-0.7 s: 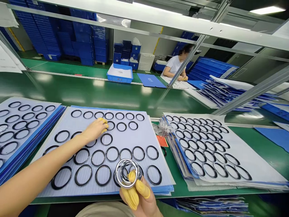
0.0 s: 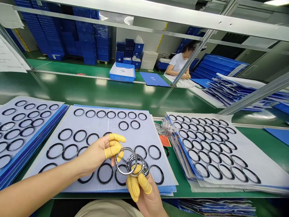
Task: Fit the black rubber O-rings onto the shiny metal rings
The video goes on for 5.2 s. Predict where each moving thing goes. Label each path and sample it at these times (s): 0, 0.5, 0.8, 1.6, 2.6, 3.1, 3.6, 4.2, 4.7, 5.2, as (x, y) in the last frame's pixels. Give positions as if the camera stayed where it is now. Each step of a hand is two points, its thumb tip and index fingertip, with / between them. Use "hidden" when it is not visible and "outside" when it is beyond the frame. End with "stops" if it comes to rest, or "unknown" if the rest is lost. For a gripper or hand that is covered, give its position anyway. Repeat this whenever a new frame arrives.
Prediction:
stack of shiny metal rings: (138, 166) (138, 167) (138, 167) (150, 158) (147, 166) (156, 167) (144, 170) (128, 196) (123, 196) (129, 195)
shiny dark metal ring: (126, 161) (131, 168) (133, 168) hidden hidden hidden hidden hidden hidden hidden
shiny dark metal ring: (124, 125) (124, 125) (124, 125) (134, 140) hidden hidden hidden hidden hidden hidden
shiny dark metal ring: (135, 125) (135, 125) (135, 125) (135, 125) (135, 125) (139, 125) (135, 165) hidden hidden hidden
left hand: (124, 145)/(124, 143) (128, 153)/(128, 149) (130, 152)/(129, 149) (129, 133)/(128, 135) (137, 139)/(139, 137) (138, 125)/(137, 127) (133, 149)/(132, 148) (124, 189)/(141, 170) (124, 183)/(135, 186) (109, 173)/(118, 161)
right hand: (139, 173)/(133, 177) (140, 177)/(129, 178) (141, 177)/(132, 177) (153, 164)/(145, 165) (153, 173)/(148, 178) (162, 174)/(157, 183) (149, 179)/(141, 186) outside/(106, 215) outside/(98, 211) (113, 207)/(104, 196)

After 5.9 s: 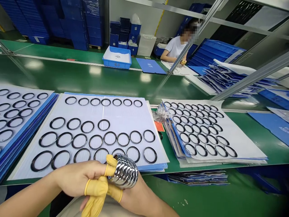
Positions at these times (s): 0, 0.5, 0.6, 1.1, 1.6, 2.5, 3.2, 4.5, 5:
stack of shiny metal rings: (124, 171) (123, 173) (122, 175) (117, 176) (114, 177) (118, 173) (118, 170) (121, 173) (123, 175)
left hand: (110, 191)/(108, 208) (106, 180)/(117, 196) (109, 168)/(117, 192) (119, 179)/(110, 185) (112, 168)/(107, 186) (117, 165)/(121, 177) (116, 163)/(125, 173) (118, 169)/(119, 181) outside/(107, 215)

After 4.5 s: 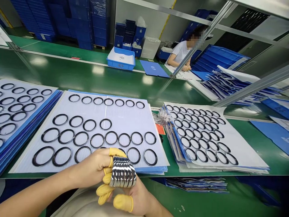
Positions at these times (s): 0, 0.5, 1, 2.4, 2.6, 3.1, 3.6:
stack of shiny metal rings: (123, 172) (125, 175) (128, 179) (120, 177) (120, 173) (122, 173) (124, 173)
left hand: (120, 168)/(121, 180) outside/(108, 213) (115, 171)/(125, 191) (103, 199)/(96, 184) (104, 203)/(98, 190) (106, 190)/(114, 198) (120, 174)/(122, 188)
right hand: (115, 210)/(101, 186) outside/(95, 181) outside/(113, 162) (100, 208)/(95, 187) (95, 215)/(95, 183) (105, 216)/(108, 162) outside/(108, 160)

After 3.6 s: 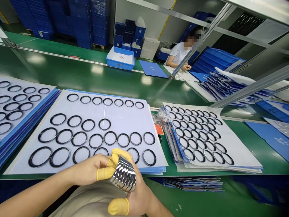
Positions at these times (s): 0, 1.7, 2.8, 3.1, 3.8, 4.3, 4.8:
stack of shiny metal rings: (123, 174) (132, 178) (120, 176) (112, 183) (122, 176) (118, 181) (114, 175)
left hand: (120, 175)/(122, 189) (122, 172)/(130, 194) (110, 167)/(118, 178) (99, 197)/(92, 192) (119, 173)/(121, 189) (119, 174)/(113, 186) (109, 168)/(117, 175)
right hand: outside/(107, 161) outside/(113, 166) outside/(94, 195) outside/(93, 186) outside/(116, 158) outside/(113, 158) (110, 208)/(108, 163)

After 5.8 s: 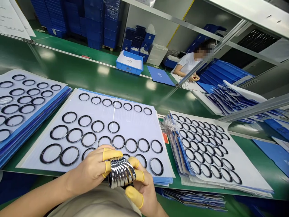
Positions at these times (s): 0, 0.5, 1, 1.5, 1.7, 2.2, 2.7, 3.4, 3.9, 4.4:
stack of shiny metal rings: (121, 172) (120, 175) (125, 182) (123, 183) (121, 175) (95, 165) (102, 167) (131, 154) (154, 132) (112, 114)
left hand: (113, 162)/(122, 169) (109, 167)/(120, 172) (117, 170)/(127, 179) (108, 171)/(121, 179) (110, 167)/(122, 173) (97, 160)/(103, 160) (99, 160)/(108, 165) (113, 159)/(124, 153) (111, 166)/(121, 160) (70, 154)/(77, 145)
right hand: (127, 192)/(122, 183) (125, 168)/(134, 180) (134, 198)/(130, 193) (133, 176)/(137, 186) (133, 182)/(127, 183) (128, 133)/(126, 133) (137, 137)/(136, 132) (133, 163)/(133, 166) (153, 134)/(155, 139) (110, 117)/(113, 124)

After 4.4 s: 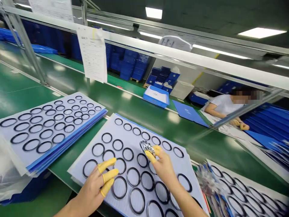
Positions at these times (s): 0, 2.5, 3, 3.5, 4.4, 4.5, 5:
shiny dark metal ring: (118, 122) (118, 122) (118, 122) (120, 121) outside outside outside
shiny dark metal ring: (178, 153) (178, 153) (178, 153) (179, 151) outside outside outside
right hand: (147, 151)/(147, 158) (148, 151)/(147, 151) (162, 148)/(160, 146) (179, 154)/(181, 151) outside outside outside

